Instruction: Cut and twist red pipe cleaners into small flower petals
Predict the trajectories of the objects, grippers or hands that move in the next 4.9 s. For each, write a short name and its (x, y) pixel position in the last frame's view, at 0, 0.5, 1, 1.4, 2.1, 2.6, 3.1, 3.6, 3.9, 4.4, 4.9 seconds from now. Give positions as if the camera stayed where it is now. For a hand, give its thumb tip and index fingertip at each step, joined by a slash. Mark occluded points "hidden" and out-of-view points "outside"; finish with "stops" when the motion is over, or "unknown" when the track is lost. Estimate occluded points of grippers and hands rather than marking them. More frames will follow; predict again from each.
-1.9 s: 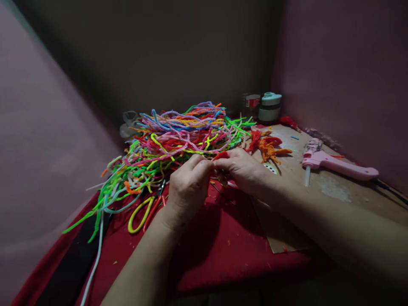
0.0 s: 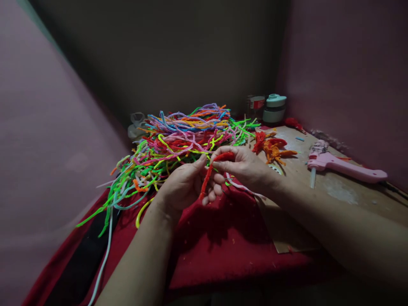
red pipe cleaner: (213, 162) (221, 155) (217, 154) (220, 153) (209, 158) (206, 156) (209, 156) (209, 156) (208, 156) (207, 160) (214, 155)
left hand: (208, 159)/(222, 181) (217, 167)/(216, 174) (210, 164)/(218, 172) (219, 167)/(220, 175) (215, 162)/(214, 166) (213, 161)/(211, 168) (215, 162)/(212, 170) (215, 163)/(212, 169) (216, 163)/(212, 171) (218, 166)/(217, 169) (206, 157)/(201, 157)
right hand: (209, 165)/(213, 165) (219, 161)/(219, 166) (213, 161)/(215, 164) (214, 158)/(221, 163) (207, 178)/(213, 184) (209, 173)/(213, 182) (214, 159)/(216, 161) (214, 159)/(215, 165) (215, 161)/(213, 163) (215, 163)/(213, 163) (217, 162)/(214, 153)

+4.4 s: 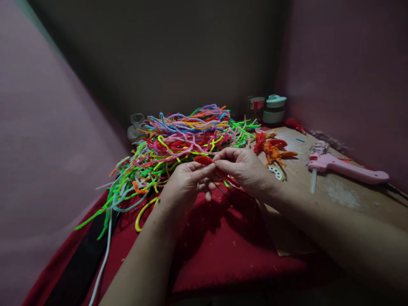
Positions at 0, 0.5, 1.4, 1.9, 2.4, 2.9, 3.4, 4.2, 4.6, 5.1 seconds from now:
red pipe cleaner: (207, 162) (214, 157) (222, 154) (215, 159) (219, 157) (221, 156) (225, 159) (225, 162) stops
scissors with yellow and red handles: (150, 205) (150, 205) (150, 205) (157, 206) (153, 208) (184, 207) (193, 207) (193, 207) (194, 208) (189, 206)
left hand: (218, 167)/(217, 171) (206, 159)/(201, 159) (215, 162)/(213, 167) (159, 209)/(157, 210) (143, 226)/(146, 213) (181, 218)/(188, 195) (185, 223)/(190, 198) (184, 220)/(186, 197) (187, 220)/(190, 199) (188, 217)/(193, 201)
right hand: (215, 165)/(213, 165) (217, 163)/(214, 155) (215, 158)/(215, 159) (211, 166)/(215, 164) (213, 165)/(213, 163) (212, 160)/(214, 159) (216, 162)/(212, 162) (215, 165)/(212, 167) stops

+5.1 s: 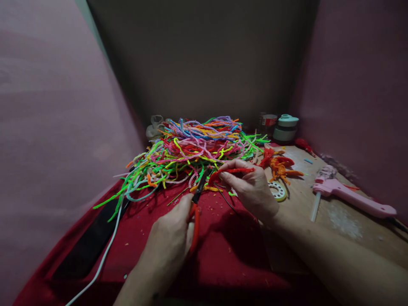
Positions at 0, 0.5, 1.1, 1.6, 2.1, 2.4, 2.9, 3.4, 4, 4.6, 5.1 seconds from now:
red pipe cleaner: (229, 171) (229, 165) (223, 163) (216, 173) (218, 175) (219, 174) (219, 175) (218, 176) (218, 175) (218, 179) (218, 181)
scissors with yellow and red handles: (194, 205) (169, 197) (156, 200) stops
left hand: (191, 215)/(197, 202) (170, 197)/(167, 198) (216, 164)/(212, 173) (215, 164)/(213, 174) (216, 164)/(216, 172) (219, 173)/(215, 177) (217, 176)/(216, 178) (216, 183)/(216, 183) (213, 180)/(215, 180) (220, 172)/(220, 178) (217, 172)/(219, 176)
right hand: (220, 173)/(220, 173) (222, 169)/(222, 169) (226, 165)/(225, 164) (216, 175)/(221, 177) (216, 178)/(219, 181) (217, 178)/(222, 181) (217, 180)/(222, 182) (219, 185)/(221, 181) (219, 184)/(220, 183) (219, 186)/(219, 187) (216, 187)/(219, 191)

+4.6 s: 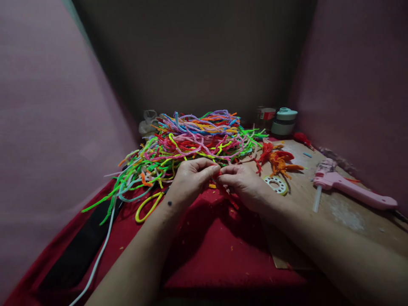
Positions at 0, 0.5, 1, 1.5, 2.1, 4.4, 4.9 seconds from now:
red pipe cleaner: (218, 176) (218, 178) (226, 167) (228, 162) (221, 165) hidden hidden
left hand: (220, 168)/(220, 174) (217, 168)/(219, 173) (227, 170)/(225, 180) (233, 176)/(227, 189) (222, 176)/(215, 186) unknown
right hand: (219, 183)/(219, 184) (216, 184)/(219, 188) (222, 164)/(224, 167) (223, 163)/(227, 169) (227, 154)/(226, 153) (207, 229)/(212, 230) (205, 229)/(209, 229)

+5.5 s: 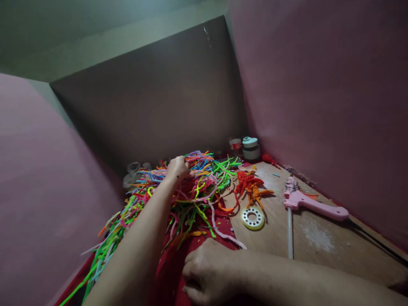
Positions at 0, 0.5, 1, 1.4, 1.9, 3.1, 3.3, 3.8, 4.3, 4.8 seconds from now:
red pipe cleaner: hidden (181, 153) (208, 183) (150, 189) (155, 199) (173, 207) (174, 206) (177, 204) stops
left hand: (188, 164)/(188, 165) (181, 158)/(180, 156) (201, 184)/(204, 184) (175, 169)/(179, 167) (176, 196)/(182, 196) (168, 203)/(167, 206) (168, 202)/(166, 206) (164, 202)/(165, 210) (166, 203)/(166, 212) (182, 203)/(183, 208)
right hand: (188, 294)/(194, 292) (189, 221)/(186, 222) (214, 179)/(208, 180) (203, 226)/(183, 219) (198, 202)/(200, 199) (205, 197)/(211, 193) (206, 197)/(212, 195) (211, 193)/(217, 189) (213, 189)/(218, 186) (199, 204)/(202, 200)

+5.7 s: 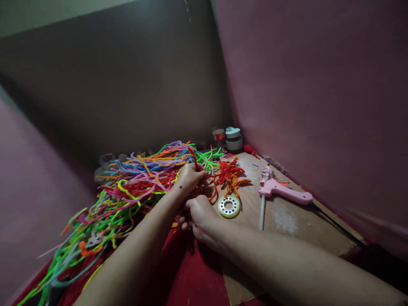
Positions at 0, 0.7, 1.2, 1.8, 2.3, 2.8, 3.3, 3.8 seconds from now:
red pipe cleaner: (196, 166) (185, 149) (127, 163) hidden hidden hidden hidden hidden
red pipe cleaner: hidden hidden hidden hidden (160, 187) (150, 184) (124, 152) (145, 203)
left hand: (209, 173)/(206, 173) (182, 145)/(181, 147) (126, 157)/(128, 157) (158, 194)/(161, 182) (154, 195)/(157, 188) (157, 191)/(162, 187) (154, 189)/(158, 187) (135, 188)/(149, 191)
right hand: (184, 209)/(182, 202) (183, 214)/(180, 206) (185, 214)/(182, 206) (177, 210)/(176, 204) (166, 184)/(165, 186) (165, 174)/(165, 175) (149, 174)/(161, 173) (153, 217)/(160, 216)

